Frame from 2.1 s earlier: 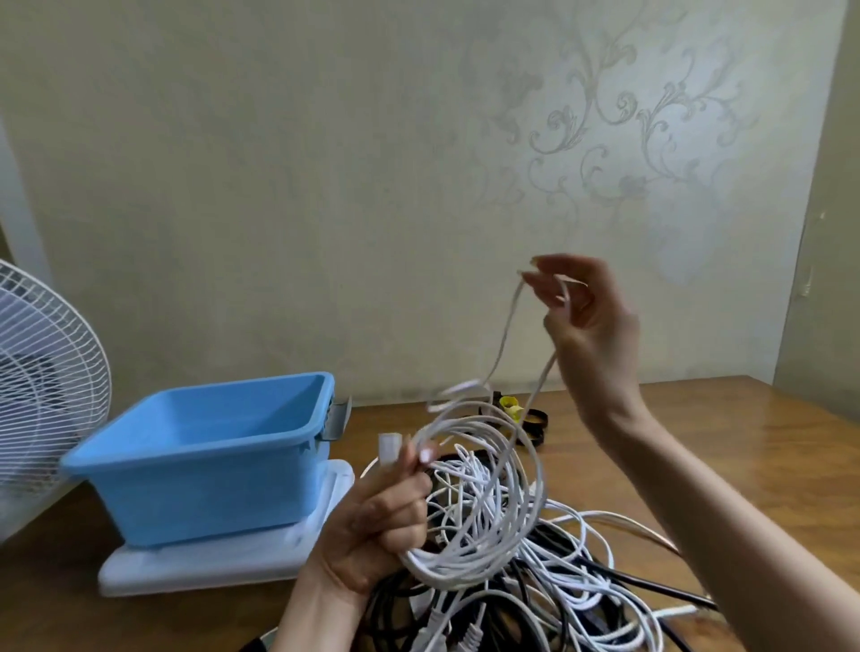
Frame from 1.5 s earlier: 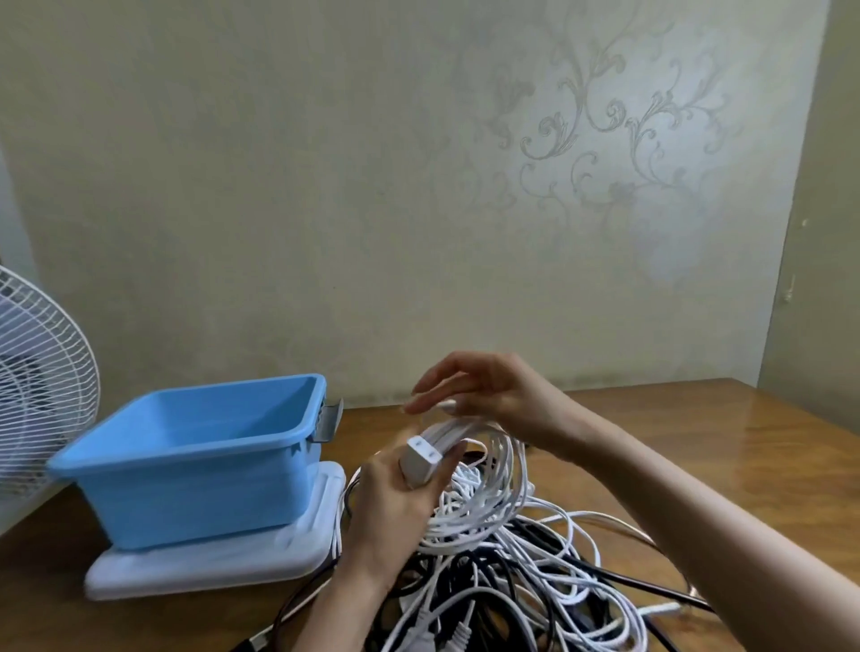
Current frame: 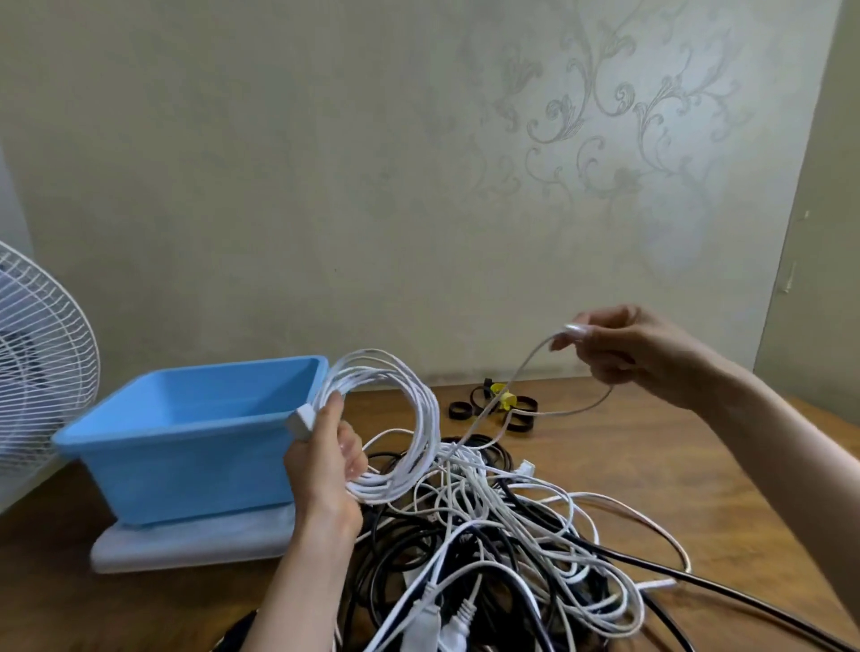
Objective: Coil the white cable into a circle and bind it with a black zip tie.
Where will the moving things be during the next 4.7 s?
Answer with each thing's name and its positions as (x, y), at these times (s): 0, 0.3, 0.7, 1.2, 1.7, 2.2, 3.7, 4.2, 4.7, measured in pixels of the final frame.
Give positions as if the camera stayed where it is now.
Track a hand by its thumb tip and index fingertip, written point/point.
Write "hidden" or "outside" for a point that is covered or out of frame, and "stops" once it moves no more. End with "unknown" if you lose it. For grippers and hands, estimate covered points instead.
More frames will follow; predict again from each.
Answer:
white power cable: (379, 426) (417, 448) (420, 446) (380, 423) (389, 427) (479, 494) (512, 511) (420, 448) (349, 389)
left hand: (341, 396)/(336, 427) (387, 395)/(390, 426) (398, 385)/(422, 408) (338, 394)/(323, 432) (354, 390)/(340, 413) (440, 415)/(431, 449) (437, 454)/(435, 432) (380, 412)/(383, 438) (293, 366)/(285, 409)
right hand: (560, 335)/(548, 352) (441, 378)/(434, 396) (389, 388)/(396, 388) (466, 488)/(465, 489) (622, 347)/(593, 359) (497, 343)/(453, 353) (421, 409)/(426, 423) (404, 449)/(427, 480) (343, 516)/(334, 501)

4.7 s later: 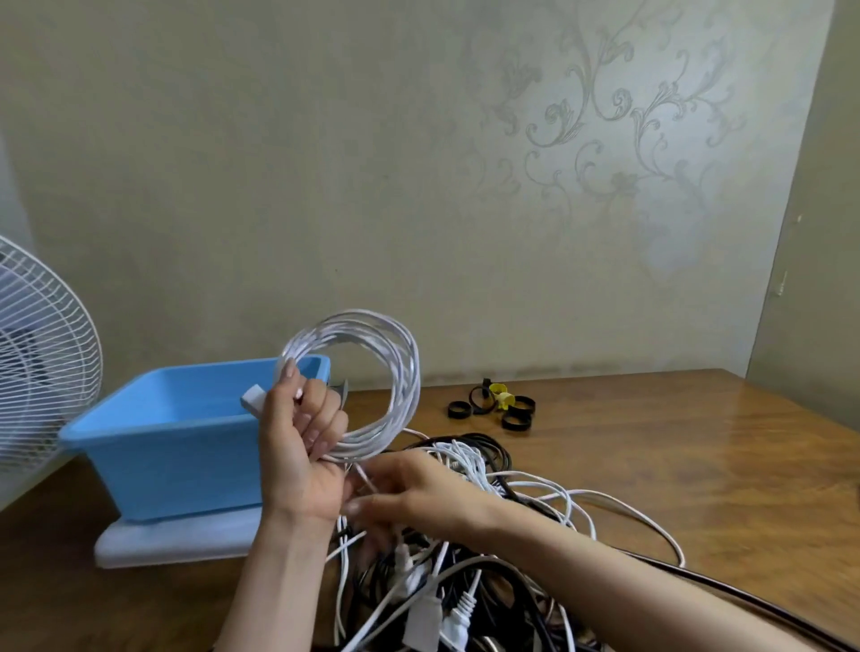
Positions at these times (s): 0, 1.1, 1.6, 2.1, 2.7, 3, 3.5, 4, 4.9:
white power cable: (352, 386) (432, 466) (428, 431) (395, 430) (414, 464) (430, 466) (481, 449) (495, 462) (460, 452)
black cable tie strap: (481, 397) (481, 397) (481, 397) (476, 397) (365, 337) (406, 412) (453, 451) (459, 438) (449, 389)
left hand: (297, 364)/(290, 405) (402, 398)/(420, 426) (418, 408)/(427, 423) (375, 385)/(393, 397) (402, 390)/(409, 419) (414, 390)/(424, 426) (478, 431)/(482, 386) (479, 428)/(495, 429) (441, 400)/(434, 426)
right hand: (345, 510)/(336, 496) (389, 542)/(417, 530) (385, 467)/(398, 467) (479, 391)/(482, 370) (404, 379)/(379, 369) (415, 442)/(407, 396) (464, 430)/(435, 432) (458, 482)/(452, 483) (450, 362)/(447, 333)

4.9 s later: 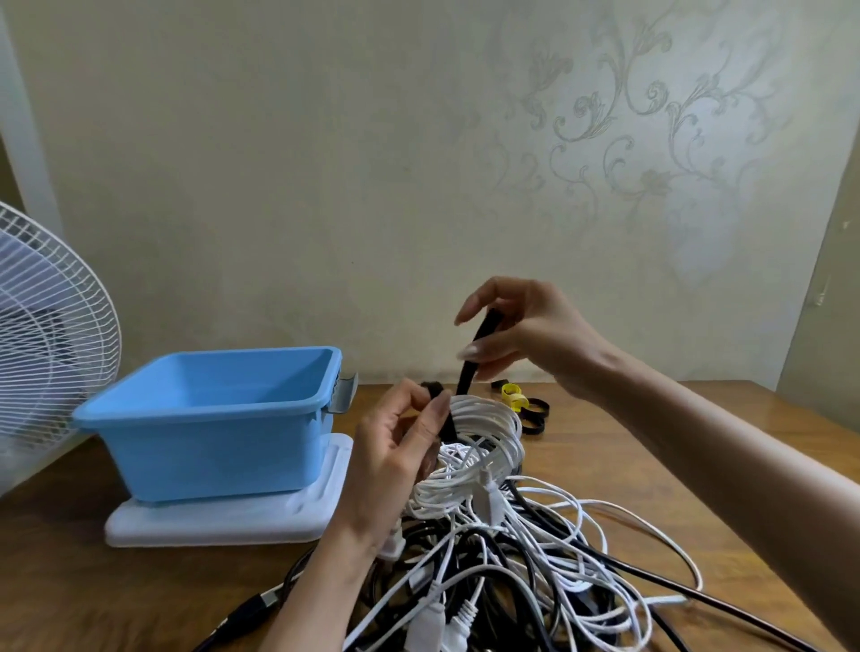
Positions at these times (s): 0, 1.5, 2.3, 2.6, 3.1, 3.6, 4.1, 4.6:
white power cable: (468, 457) (509, 471) (486, 472) (475, 480) (470, 480) (465, 485) (472, 484) (451, 500)
black cable tie strap: (460, 390) (467, 427) (457, 405) (445, 410) (451, 418) (447, 417) (451, 421) (437, 445)
left hand: (450, 402)/(442, 428) (502, 445)/(493, 420) (491, 430)/(449, 435) (467, 409)/(439, 430) (454, 382)/(442, 424) (456, 392)/(445, 419) (455, 413)/(447, 431) (462, 402)/(451, 419)
right hand: (463, 362)/(460, 331) (480, 472)/(480, 478) (455, 398)/(464, 369) (455, 414)/(466, 383) (460, 440)/(467, 400) (472, 421)/(448, 431) (475, 425)/(474, 436) (454, 436)/(460, 455)

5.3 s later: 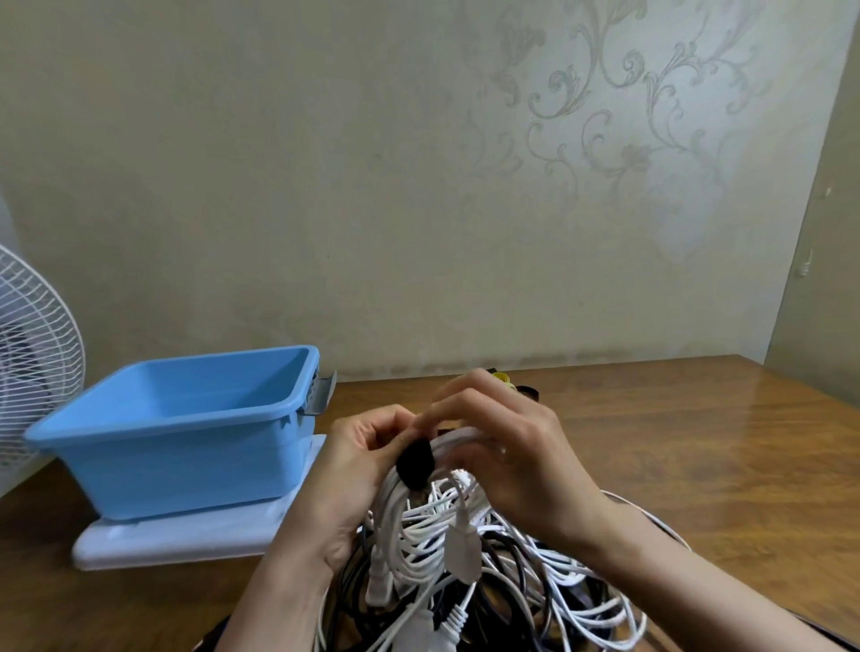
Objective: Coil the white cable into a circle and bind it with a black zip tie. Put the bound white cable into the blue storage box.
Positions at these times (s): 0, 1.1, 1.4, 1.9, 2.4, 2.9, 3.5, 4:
white power cable: (430, 511) (155, 333) (152, 340) (225, 379) (246, 435) hidden hidden hidden
black cable tie strap: (415, 462) (105, 286) (123, 290) (259, 392) hidden hidden hidden hidden
blue storage box: (183, 432) (183, 432) (179, 438) (170, 416) (142, 449) (144, 469) stops
white power cable: (554, 571) hidden hidden hidden hidden (503, 533) (480, 461) (492, 484)
left hand: (439, 428)/(445, 445) (90, 234)/(116, 308) (96, 244)/(140, 320) (262, 396)/(255, 380) (251, 458)/(248, 453) (440, 585)/(390, 588) (410, 392)/(415, 411) (452, 415)/(472, 392)
right hand: (439, 438)/(421, 417) (267, 315)/(308, 364) (300, 393)/(313, 392) (319, 377)/(331, 359) (281, 374)/(304, 380) (431, 503)/(430, 503) (534, 309)/(538, 324) (507, 492)/(523, 494)

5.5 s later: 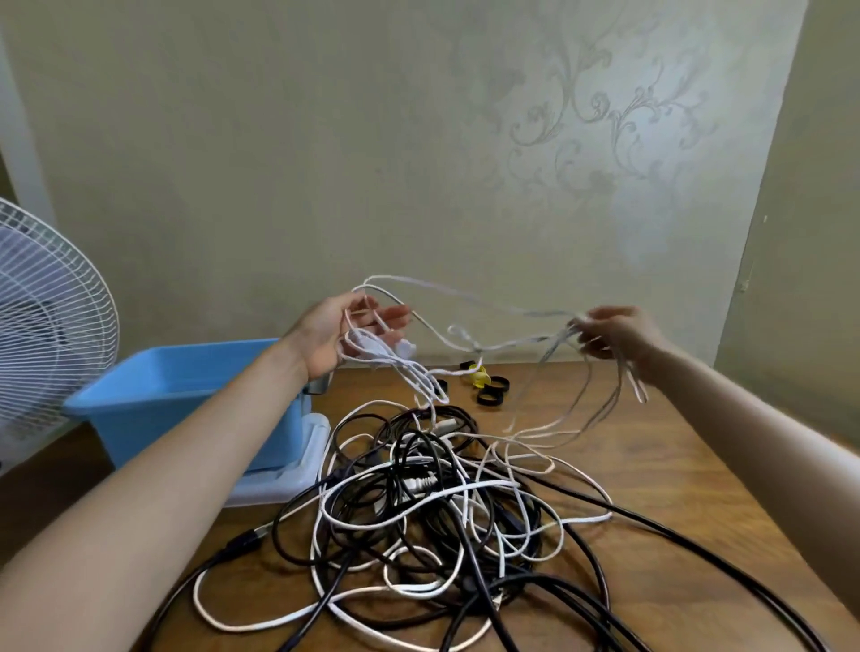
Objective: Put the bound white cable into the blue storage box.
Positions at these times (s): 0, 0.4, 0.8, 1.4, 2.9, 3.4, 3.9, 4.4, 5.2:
white power cable: (464, 347) (441, 376) (446, 400) (476, 374) (466, 319) (386, 320) (438, 286) (476, 289) (437, 353)
left hand: (370, 295)/(378, 305) (436, 295)/(471, 293) (427, 326)/(436, 358) (370, 302)/(378, 332) (474, 284)/(496, 313) (319, 254)/(348, 279) (413, 263)/(442, 270) (277, 297)/(307, 308) (424, 299)/(438, 300)
right hand: (577, 328)/(577, 333) (432, 338)/(430, 338) (442, 365)/(445, 357) (495, 303)/(489, 284) (513, 269)/(474, 266) (559, 368)/(566, 381) (489, 305)/(479, 316) (728, 267)/(711, 268) (435, 331)/(439, 295)

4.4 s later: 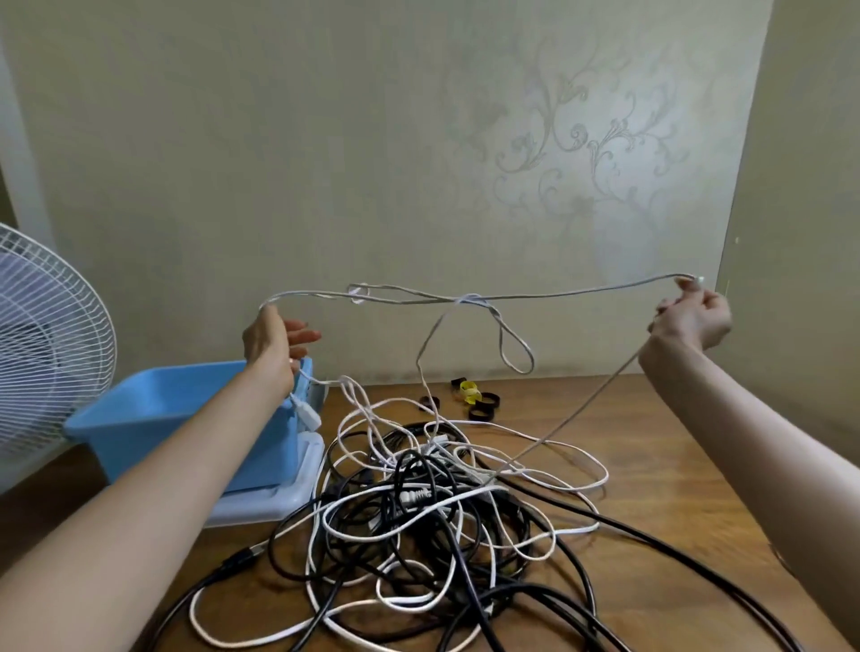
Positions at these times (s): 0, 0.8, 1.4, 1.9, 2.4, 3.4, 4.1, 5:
white power cable: (464, 309) (428, 370) (490, 390) (473, 404) (495, 377) (456, 386) (464, 398) (495, 407)
left hand: (274, 319)/(304, 329) (415, 319)/(428, 321) (454, 380)/(442, 336) (396, 296)/(415, 324) (473, 337)/(476, 361) (392, 341)/(409, 358) (383, 343)/(433, 393) (471, 429)/(462, 423)
right hand: (697, 287)/(681, 289) (425, 350)/(429, 316) (470, 262)/(480, 269) (519, 490)/(505, 487) (529, 358)/(530, 371) (533, 409)/(520, 401) (560, 370)/(555, 386) (536, 280)/(515, 292)

